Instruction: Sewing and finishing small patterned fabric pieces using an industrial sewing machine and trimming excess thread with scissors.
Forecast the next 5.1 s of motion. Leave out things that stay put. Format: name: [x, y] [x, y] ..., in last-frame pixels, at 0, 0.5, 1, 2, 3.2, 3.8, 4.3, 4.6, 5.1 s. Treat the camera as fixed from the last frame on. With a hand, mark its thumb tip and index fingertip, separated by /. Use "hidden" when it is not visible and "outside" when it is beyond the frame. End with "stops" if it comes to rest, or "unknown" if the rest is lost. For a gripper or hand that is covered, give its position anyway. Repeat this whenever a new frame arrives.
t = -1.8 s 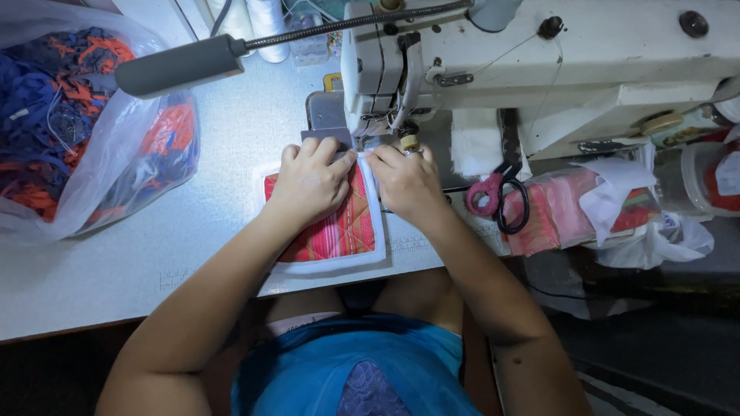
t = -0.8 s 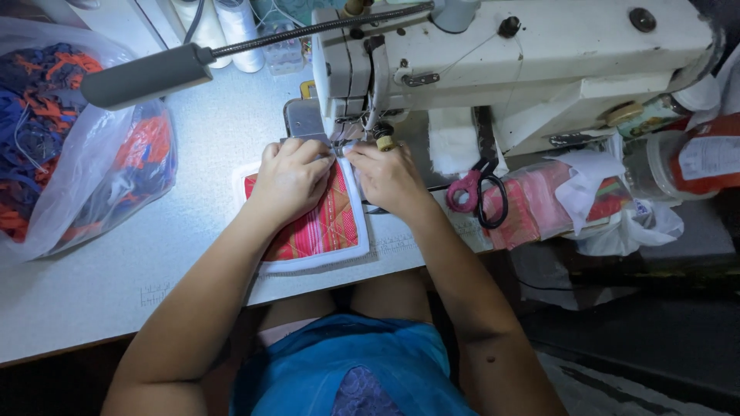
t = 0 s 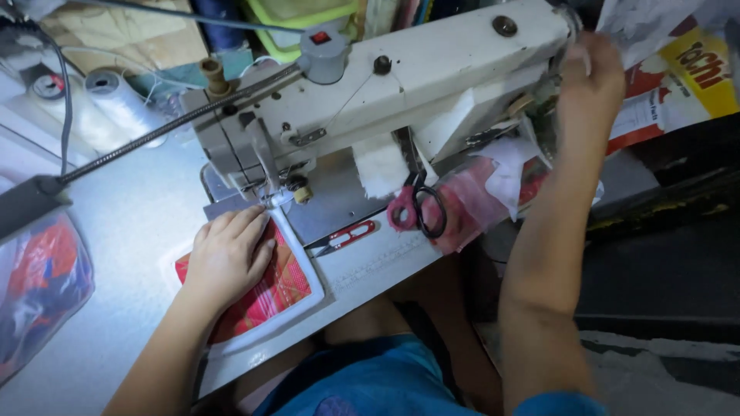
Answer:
sewing machine handwheel: [570, 32] [555, 41] [578, 37] [565, 30] hidden hidden hidden hidden hidden
right hand: [573, 56]/[574, 40] [569, 45]/[563, 50] [584, 44]/[579, 33] [455, 164]/[466, 139] [463, 163]/[472, 141] [466, 163]/[462, 156] [467, 163]/[463, 157] [468, 162]/[463, 157] [465, 163]/[469, 146]

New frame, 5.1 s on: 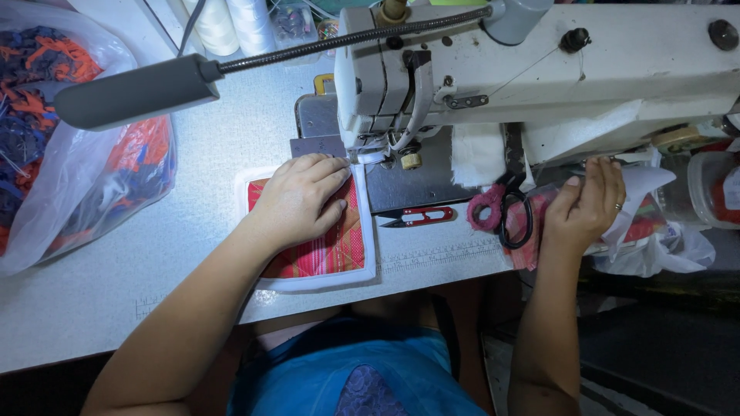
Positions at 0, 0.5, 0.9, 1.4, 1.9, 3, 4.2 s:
red patterned pot holder with white trim: [310, 231] [311, 226] [312, 222] [311, 221] [312, 226] [313, 236] [296, 291]
left hand: [342, 203]/[347, 172] [341, 196]/[346, 167] [341, 188]/[344, 162] [342, 193]/[345, 164] [343, 198]/[348, 170] [350, 215]/[358, 179] [339, 277]/[351, 218]
right hand: [580, 179]/[591, 161] [581, 179]/[593, 159] [580, 179]/[588, 160] [577, 174]/[572, 170] [582, 176]/[580, 169] outside outside

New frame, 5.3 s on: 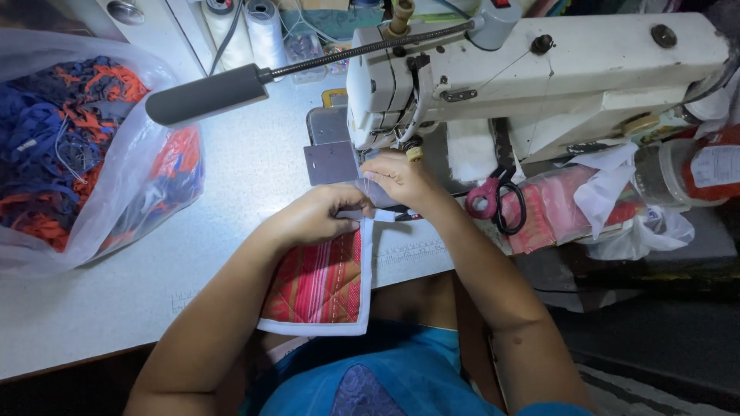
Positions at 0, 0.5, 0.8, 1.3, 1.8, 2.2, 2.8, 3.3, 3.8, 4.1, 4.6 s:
red patterned pot holder with white trim: [319, 274] [320, 274] [322, 275] [322, 277] [326, 280] [324, 284] [276, 344] [239, 318] [95, 373] outside outside
red thread snips: [407, 215] [403, 211] [405, 198] [375, 206] [392, 200] [418, 185] [438, 183] stops
left hand: [360, 225]/[366, 213] [354, 222]/[372, 182] [356, 224]/[374, 184] [359, 225]/[377, 185] [359, 230]/[378, 184] [342, 241]/[359, 209] [293, 298]/[319, 266] [200, 293]/[172, 270] outside/[17, 373] outside outside
right hand: [366, 172]/[357, 164] [413, 217]/[409, 208] [396, 209]/[394, 201] [382, 208]/[389, 217] [404, 200]/[408, 215] [425, 195]/[429, 181] [386, 237]/[378, 238] [295, 290]/[284, 246] [158, 309]/[152, 294] [0, 397]/outside outside

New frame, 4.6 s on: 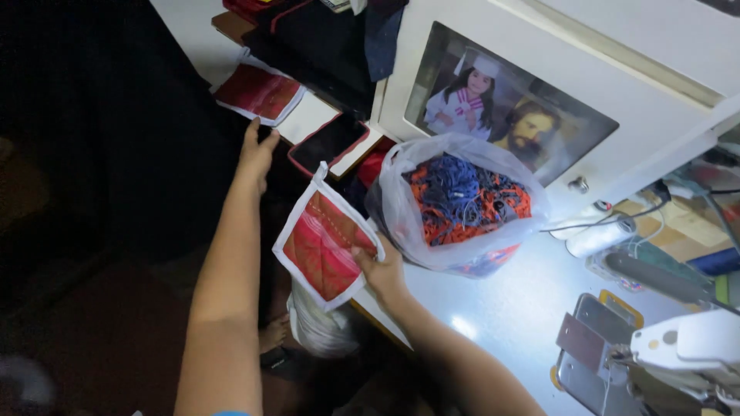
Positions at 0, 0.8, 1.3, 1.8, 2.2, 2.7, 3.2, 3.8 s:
red patterned pot holder with white trim: [328, 245] [337, 269] [523, 327] [559, 391] [608, 409] [608, 409] [608, 409] [528, 376]
red patterned pot holder with white trim: [259, 91] [312, 154] [424, 311] [445, 351] [498, 391] [519, 376] outside outside
left hand: [274, 129]/[256, 119] [292, 210]/[271, 175] [406, 328]/[381, 279] [445, 375]/[429, 343] outside/[477, 383] [535, 390]/[487, 330] [511, 403]/[500, 384] [500, 331]/[499, 321]
right hand: [350, 249]/[357, 240] [359, 247]/[359, 240] [489, 334]/[484, 315] outside/[618, 400] outside/[564, 408] [562, 400]/[573, 380] outside outside

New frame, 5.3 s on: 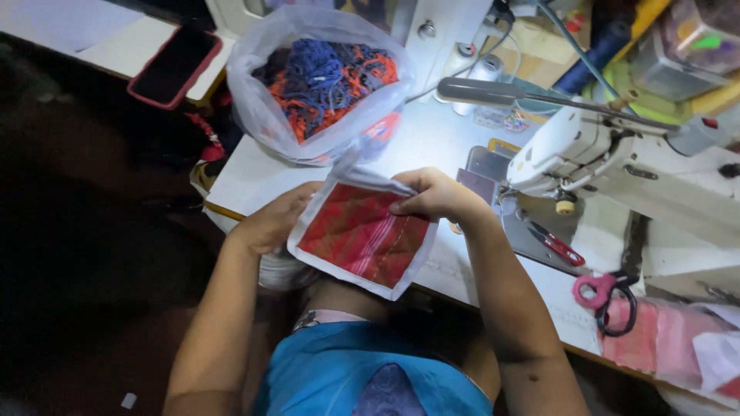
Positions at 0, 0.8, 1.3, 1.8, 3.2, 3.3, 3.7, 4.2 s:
red patterned pot holder with white trim: hidden [263, 183] [246, 165] [253, 199] [94, 123] [53, 70] [57, 24] [66, 33]
red patterned pot holder with white trim: [362, 232] [275, 200] [252, 167] [246, 202] [96, 124] [55, 71] [55, 19] [64, 23]
left hand: [309, 213]/[337, 185] [243, 199]/[250, 180] [237, 189]/[214, 168] [217, 200]/[212, 187] [90, 135]/[72, 129] [56, 89]/[33, 81] [57, 42]/[29, 23] [44, 68]/[28, 66]
right hand: [393, 217]/[384, 198] [301, 191]/[300, 164] [331, 166]/[294, 157] [286, 187]/[280, 179] [270, 243]/[258, 202] [267, 248]/[253, 211] [271, 227]/[244, 199] [263, 236]/[246, 211]

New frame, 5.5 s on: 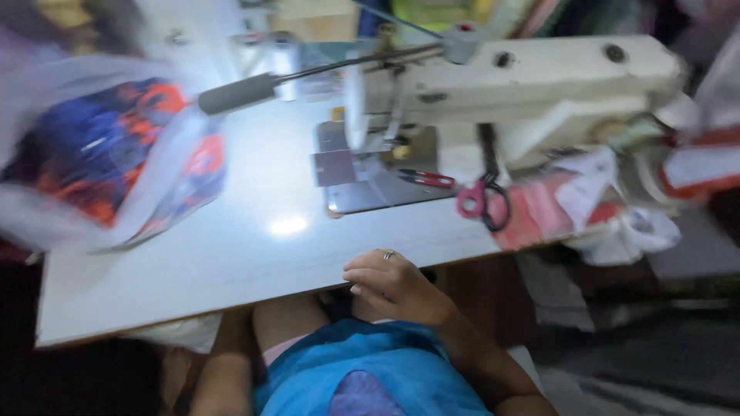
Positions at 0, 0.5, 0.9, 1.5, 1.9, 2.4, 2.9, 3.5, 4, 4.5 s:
white fabric scrap: [585, 185] [585, 185] [585, 185] [585, 185] [585, 185] [585, 185] [608, 166] [579, 185] hidden hidden
left hand: [324, 236]/[310, 219] [359, 242]/[349, 230] [329, 298]/[321, 286] [351, 336]/[356, 317] [437, 228]/[447, 206] [467, 178]/[469, 155] [469, 174]/[472, 146] [460, 191]/[459, 185] [89, 320]/[76, 314] [179, 326]/[140, 319]
right hand: [354, 287]/[344, 278] [514, 226]/[511, 217] [442, 195]/[437, 181] [475, 152]/[468, 144] [477, 144]/[469, 142] [463, 155]/[464, 148] [566, 182]/[577, 169] [597, 197]/[606, 181] [426, 243]/[429, 238] [245, 377]/[235, 374]

